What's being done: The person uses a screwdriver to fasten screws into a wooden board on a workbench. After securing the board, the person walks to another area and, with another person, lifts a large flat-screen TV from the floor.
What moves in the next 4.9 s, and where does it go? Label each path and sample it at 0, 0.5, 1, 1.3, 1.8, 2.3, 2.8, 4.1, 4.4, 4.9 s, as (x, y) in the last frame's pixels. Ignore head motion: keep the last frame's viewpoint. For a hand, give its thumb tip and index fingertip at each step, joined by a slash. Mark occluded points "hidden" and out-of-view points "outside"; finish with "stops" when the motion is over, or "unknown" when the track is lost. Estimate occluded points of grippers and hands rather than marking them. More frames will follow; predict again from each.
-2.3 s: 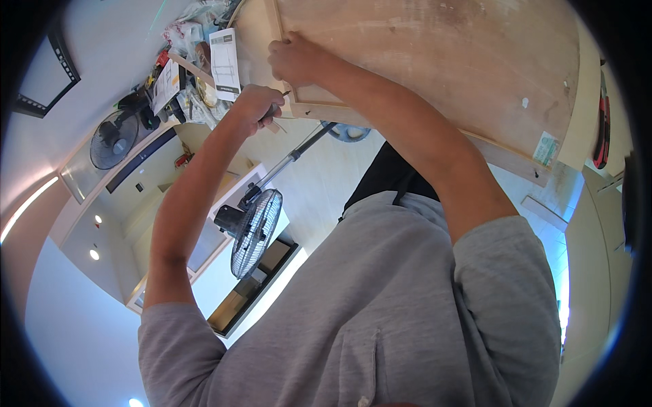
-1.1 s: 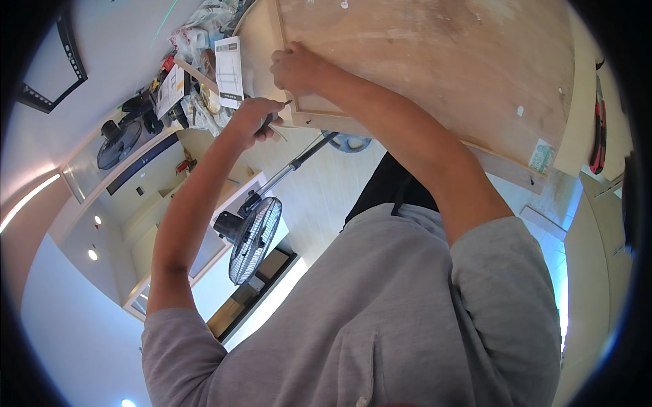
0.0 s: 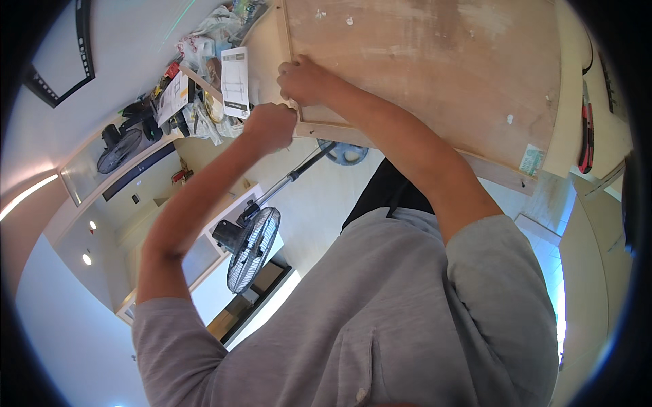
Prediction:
stubby screwdriver: hidden (289, 168) (338, 143) (344, 133) (348, 127) (375, 188) hidden (374, 190) (345, 181) (297, 71)
framed wooden board: (423, 76) (423, 76) (423, 76) (423, 76) (423, 76) (423, 76) (423, 76) (423, 76) (438, 53) (427, 51)
left hand: (283, 134)/(282, 124) (287, 149)/(285, 147) (330, 133)/(333, 123) (331, 122)/(333, 114) (332, 120)/(334, 118) (367, 177)/(367, 170) (428, 252)/(430, 252) (381, 187)/(381, 186) (352, 176)/(355, 176) (306, 73)/(298, 74)
right hand: (293, 96)/(292, 98) (315, 96)/(306, 97) (338, 85)/(337, 80) (338, 77)/(337, 74) (338, 81)/(317, 79) unknown

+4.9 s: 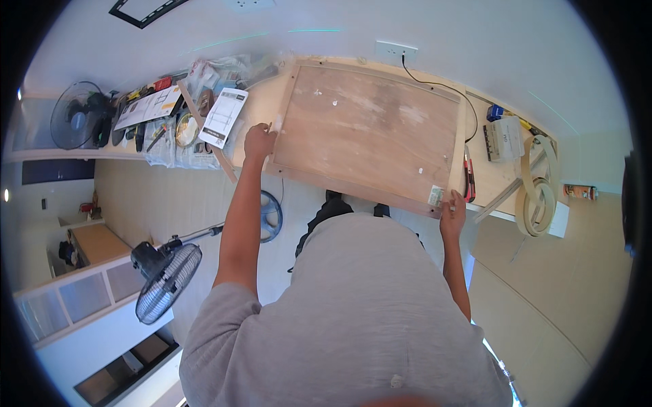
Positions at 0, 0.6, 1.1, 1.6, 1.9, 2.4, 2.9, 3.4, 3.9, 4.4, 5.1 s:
stubby screwdriver: (269, 128) (280, 121) (274, 111) hidden hidden hidden hidden hidden hidden hidden hidden
framed wooden board: (365, 132) (365, 131) (386, 131) (386, 131) (386, 131) (386, 131) (386, 131) hidden hidden hidden hidden
left hand: (276, 131)/(267, 131) (290, 129)/(282, 130) (280, 114)/(278, 117) (293, 85)/(285, 75) (374, 101)/(371, 99) (367, 210)/(364, 210) (397, 247)/(385, 241) (437, 276)/(435, 273) (438, 323)/(435, 317) (422, 354)/(423, 351) (406, 404)/(405, 400)
right hand: (445, 201)/(453, 190) (446, 209)/(451, 207) (450, 221)/(454, 218) (375, 268)/(373, 273) (330, 275)/(330, 277) (367, 294)/(365, 295) (350, 314)/(348, 312) (340, 330)/(338, 327) (326, 313)/(326, 308) (327, 370)/(327, 367) (336, 389)/(335, 385)

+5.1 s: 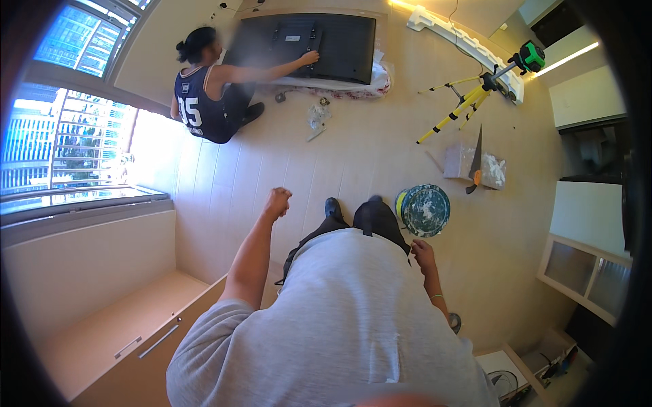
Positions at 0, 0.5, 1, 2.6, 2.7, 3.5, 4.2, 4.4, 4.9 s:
large black flat-screen TV: (304, 47) (304, 47) (304, 47) (304, 47) (304, 47) (304, 47) (331, 50) (336, 54) (341, 58)
left hand: (289, 193)/(292, 196) (312, 185)/(309, 183) (334, 124)/(336, 132) (375, 81)/(381, 88) (372, 77)/(378, 84) (364, 74)/(368, 80) (354, 96)/(361, 104) stops
right hand: (412, 244)/(411, 242) (433, 204)/(429, 202) (454, 131)/(452, 132) (425, 31)/(426, 34) (426, 30)/(427, 32) (399, 22)/(399, 24) (366, 23)/(370, 21) (360, 24)/(364, 22) (355, 21)/(359, 23)

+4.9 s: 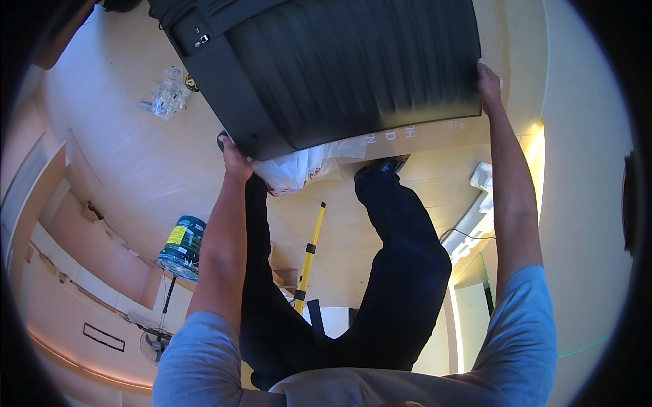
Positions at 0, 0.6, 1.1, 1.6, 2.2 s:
large black flat-screen TV: (316, 51) (305, 30) (293, 4) outside hidden
left hand: (223, 134)/(242, 131) (212, 169)/(235, 153) (196, 197)/(211, 183) (169, 254)/(198, 224) (101, 306)/(121, 275)
right hand: (479, 58)/(479, 64) (477, 94)/(475, 99) (481, 98)/(467, 96) (562, 189)/(545, 178) unknown

